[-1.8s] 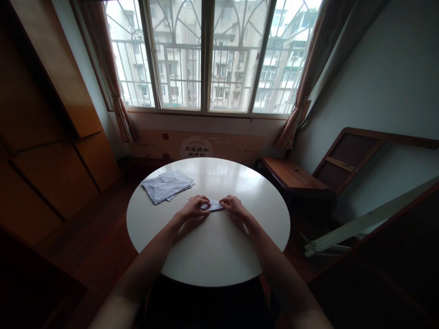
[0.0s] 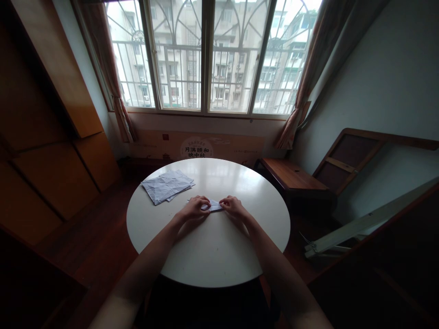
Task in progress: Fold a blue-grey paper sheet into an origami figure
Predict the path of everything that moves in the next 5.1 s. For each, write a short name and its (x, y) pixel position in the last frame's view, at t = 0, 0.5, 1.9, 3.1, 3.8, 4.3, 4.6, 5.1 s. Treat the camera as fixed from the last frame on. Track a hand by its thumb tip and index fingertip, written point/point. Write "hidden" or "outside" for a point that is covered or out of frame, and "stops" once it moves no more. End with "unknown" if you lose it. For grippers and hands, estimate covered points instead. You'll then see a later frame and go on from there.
left hand: (210, 212)/(211, 208) (210, 212)/(211, 208) (212, 212)/(213, 208) (216, 216)/(217, 205) (216, 218)/(218, 207) (215, 217)/(217, 208) (215, 221)/(217, 208) (215, 214)/(218, 209)
right hand: (221, 204)/(219, 204) (221, 204)/(219, 204) (222, 205)/(219, 203) (216, 212)/(216, 202) stops

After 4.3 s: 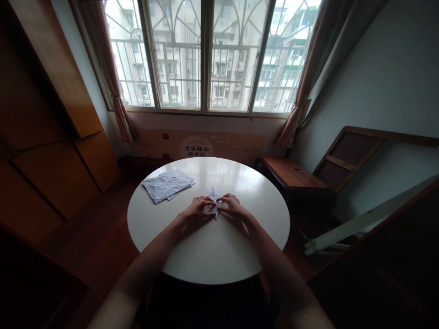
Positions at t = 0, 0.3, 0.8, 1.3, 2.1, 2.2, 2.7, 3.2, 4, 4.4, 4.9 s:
left hand: (216, 215)/(217, 207) (215, 220)/(218, 207) (215, 212)/(218, 208) (213, 211)/(217, 207) (211, 208)/(216, 205) (210, 208)/(215, 205) (211, 209)/(215, 206) (214, 214)/(216, 208) (212, 222)/(216, 208) (210, 204)/(214, 206) (210, 209)/(214, 209)

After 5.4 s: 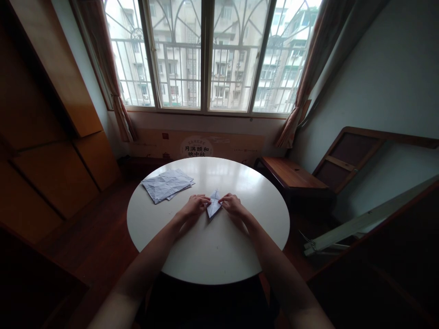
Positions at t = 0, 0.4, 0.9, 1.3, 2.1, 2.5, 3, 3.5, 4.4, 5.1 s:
right hand: (222, 204)/(218, 203) (220, 205)/(218, 204) (217, 207)/(215, 207) (218, 204)/(214, 203) (213, 210)/(213, 209) (213, 206)/(214, 208) stops

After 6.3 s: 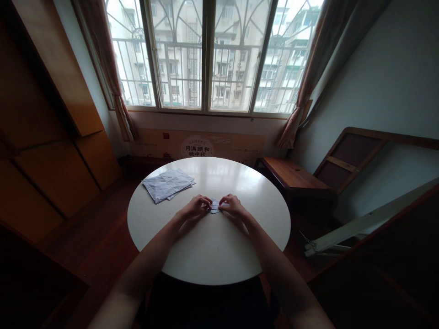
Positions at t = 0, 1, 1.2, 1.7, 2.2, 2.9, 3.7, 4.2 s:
right hand: (219, 208)/(219, 205) (219, 208)/(218, 204) (221, 208)/(218, 204) (220, 204)/(218, 204) (215, 206)/(214, 207) (216, 205)/(215, 208) (212, 210)/(211, 212) (213, 210)/(211, 209)

